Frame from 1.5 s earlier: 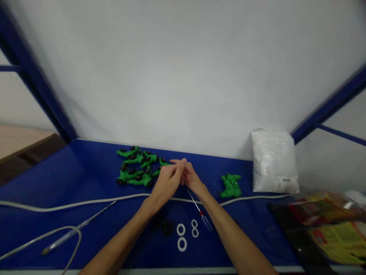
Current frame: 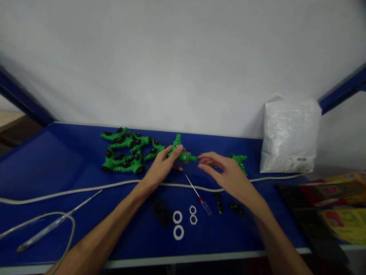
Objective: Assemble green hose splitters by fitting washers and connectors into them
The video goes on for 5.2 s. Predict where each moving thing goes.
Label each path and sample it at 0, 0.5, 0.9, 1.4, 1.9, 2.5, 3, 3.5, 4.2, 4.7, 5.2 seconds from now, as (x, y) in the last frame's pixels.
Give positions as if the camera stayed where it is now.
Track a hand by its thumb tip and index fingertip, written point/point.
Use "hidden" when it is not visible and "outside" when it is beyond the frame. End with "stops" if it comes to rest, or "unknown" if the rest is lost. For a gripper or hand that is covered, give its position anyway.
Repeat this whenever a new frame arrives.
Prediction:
green Y-shaped hose splitter: (181, 152) (184, 154) (188, 157) (186, 158) (191, 159) (185, 157) (182, 154) (184, 153) (187, 152) (187, 152) (182, 156)
small black valve knob: (218, 196) (216, 196) (215, 192) (194, 152) (194, 153) (194, 152) (200, 151) (194, 150) (194, 153) (195, 152) (190, 155)
left hand: (185, 147)/(188, 152) (188, 149)/(189, 148) (192, 146)/(194, 148) (186, 149)/(190, 149) (192, 160)/(194, 152) (191, 156)/(189, 152) (190, 152)/(186, 151) (189, 152)/(188, 148) (192, 161)/(188, 145) (192, 160)/(190, 145) (189, 155)/(190, 151)
right hand: (200, 169)/(198, 165) (217, 197)/(209, 193) (216, 191)/(211, 190) (194, 158)/(195, 150) (196, 158)/(198, 155) (195, 157)/(197, 151) (205, 152)/(200, 146) (196, 154)/(194, 147) (195, 153)/(194, 153) (195, 155)/(192, 152) (192, 160)/(186, 157)

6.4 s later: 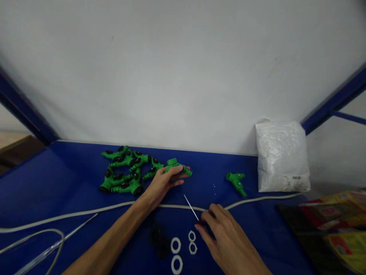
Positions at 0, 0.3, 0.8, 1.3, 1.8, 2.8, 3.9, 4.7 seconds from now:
screwdriver with red and clear handle: (200, 222) (204, 214) (208, 186) (203, 184) (200, 182) (194, 175) hidden (196, 176)
right hand: (202, 221)/(200, 215) (209, 215)/(202, 215) (224, 198)/(203, 189) (212, 192)/(200, 182) (213, 195)/(197, 182) (197, 180)/(192, 176) (203, 183)/(190, 176) (207, 183)/(196, 184)

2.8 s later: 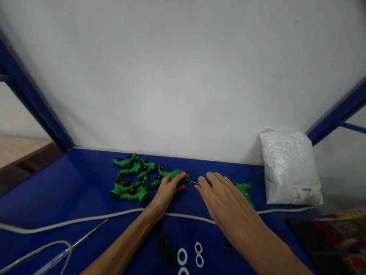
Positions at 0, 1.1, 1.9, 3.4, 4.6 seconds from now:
right hand: (204, 189)/(198, 185) (210, 192)/(197, 184) (214, 192)/(203, 193) (203, 192)/(191, 186) (206, 187)/(198, 188)

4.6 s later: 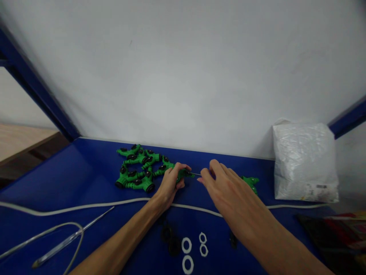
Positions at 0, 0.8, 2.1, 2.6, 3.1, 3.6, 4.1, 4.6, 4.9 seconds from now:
right hand: (212, 180)/(204, 180) (215, 177)/(205, 177) (211, 178)/(202, 174) (215, 175)/(204, 174) (208, 175)/(206, 180) (210, 176)/(205, 178) (217, 182)/(202, 178) (210, 179)/(204, 178) (204, 179)/(205, 180)

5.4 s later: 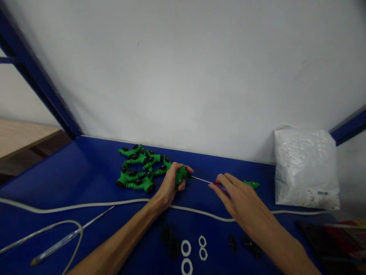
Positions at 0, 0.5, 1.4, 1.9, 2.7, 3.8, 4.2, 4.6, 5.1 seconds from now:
green Y-shaped hose splitter: (182, 174) (183, 175) (185, 176) (189, 175) (187, 175) (191, 174) (190, 177) stops
small black valve knob: (188, 175) (189, 175) (193, 175) (197, 174) hidden hidden hidden hidden hidden
small black valve knob: (233, 243) (233, 243) (234, 244) (235, 244) (199, 183) (202, 171) (196, 176) stops
screwdriver with red and clear handle: (214, 184) (217, 186) (216, 227) stops
left hand: (181, 164)/(193, 172) (184, 167)/(191, 170) (186, 167)/(193, 169) (188, 165)/(194, 166) (187, 162)/(195, 169) (191, 163)/(197, 165) (193, 166)/(196, 166) stops
right hand: (214, 183)/(215, 188) (214, 186)/(215, 189) (219, 226)/(213, 220) (245, 249)/(230, 237) (199, 191)/(197, 178) (201, 178)/(200, 167) (196, 184)/(193, 172) (197, 183)/(191, 174) (195, 183)/(190, 178)

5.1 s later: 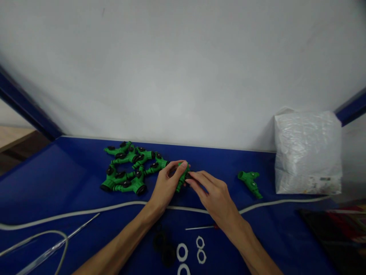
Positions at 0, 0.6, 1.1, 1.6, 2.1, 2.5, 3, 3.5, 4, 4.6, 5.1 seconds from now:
small black valve knob: (188, 176) (186, 178) (185, 178) (187, 175) (185, 177) (184, 177) (184, 177) (184, 177) (179, 176) (177, 179) (180, 181)
screwdriver with red and clear handle: (216, 226) (216, 226) (216, 226) (216, 226) (216, 226) (216, 226) (216, 226) (216, 226) (217, 229) (230, 215) (207, 193)
left hand: (188, 164)/(188, 163) (186, 164)/(186, 163) (185, 164)/(185, 164) (184, 160)/(183, 164) (183, 160)/(183, 165) (182, 161)/(182, 164) (185, 165)/(183, 162) (180, 160)/(189, 163) (182, 161)/(192, 160) (182, 160)/(194, 164) (185, 162)/(194, 166)
right hand: (189, 181)/(183, 176) (186, 175)/(188, 194) (184, 177)/(184, 181) (190, 177)/(188, 173) (185, 180)/(184, 175) (182, 181)/(184, 185) (183, 179)/(190, 185) (181, 181)/(184, 186) (215, 225)/(207, 216) (239, 232)/(218, 216) (223, 204)/(207, 204)

